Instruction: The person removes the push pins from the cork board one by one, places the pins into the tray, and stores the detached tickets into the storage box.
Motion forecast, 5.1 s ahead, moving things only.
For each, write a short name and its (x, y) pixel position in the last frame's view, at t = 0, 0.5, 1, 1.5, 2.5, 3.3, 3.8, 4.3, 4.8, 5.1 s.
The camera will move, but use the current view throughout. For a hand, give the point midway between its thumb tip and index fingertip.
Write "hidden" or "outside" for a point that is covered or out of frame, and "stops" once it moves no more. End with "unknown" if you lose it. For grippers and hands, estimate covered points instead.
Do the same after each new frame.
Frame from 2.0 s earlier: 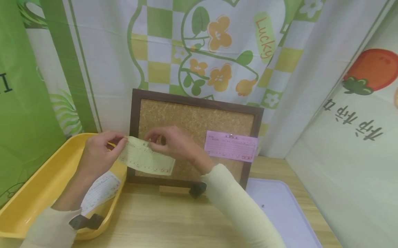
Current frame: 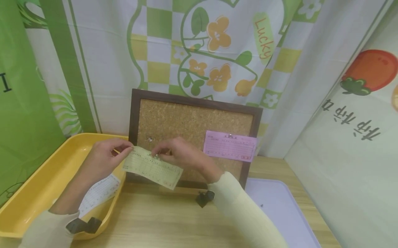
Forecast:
yellow paper ticket: (152, 169) (151, 170) (148, 171) (149, 171) (150, 168) (136, 173) (124, 174) (115, 176) (100, 178) (94, 179)
left hand: (137, 149) (139, 151) (142, 152) (142, 152) (132, 155) (116, 161) (104, 163) (92, 166) (77, 169) (73, 170)
right hand: (159, 156) (161, 158) (163, 161) (164, 163) (179, 164) (210, 176) (236, 182) (251, 190) (264, 195) (269, 197)

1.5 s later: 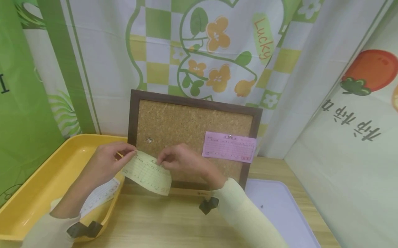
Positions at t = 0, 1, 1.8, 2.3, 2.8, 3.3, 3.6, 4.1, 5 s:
yellow paper ticket: (147, 173) (148, 170) (134, 175) (122, 176) (113, 178) (98, 180) (92, 181) (87, 185) (85, 193)
left hand: (141, 153) (131, 156) (114, 163) (103, 165) (91, 167) (76, 171) (71, 171) (66, 174) (103, 167)
right hand: (163, 165) (178, 166) (210, 177) (235, 183) (250, 191) (264, 196) (269, 198) (273, 202) (272, 200)

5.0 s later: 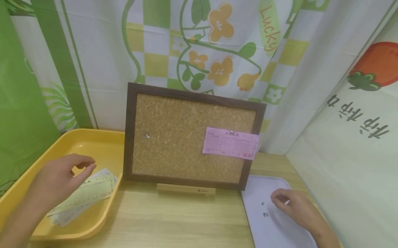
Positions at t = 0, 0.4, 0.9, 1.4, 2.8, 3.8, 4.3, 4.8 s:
left hand: (99, 165) (136, 166) (160, 163) (176, 161) (210, 136) (213, 136) (216, 135) (218, 139)
right hand: (273, 198) (266, 188) (254, 176) (250, 163) (237, 137) (235, 136) stops

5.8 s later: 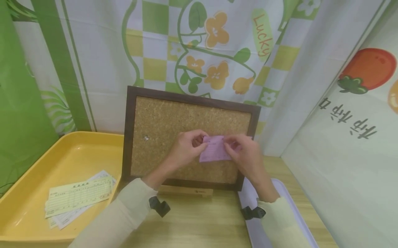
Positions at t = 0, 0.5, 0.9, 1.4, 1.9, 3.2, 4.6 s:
pink paper ticket: (221, 149) (213, 155) (202, 159) (188, 163) (168, 163) (123, 174) (87, 182)
left hand: (211, 142) (201, 148) (189, 152) (173, 156) (151, 157) (103, 168) (71, 175)
right hand: (227, 142) (231, 152) (238, 158) (247, 169) (255, 179) (258, 195) (258, 200)

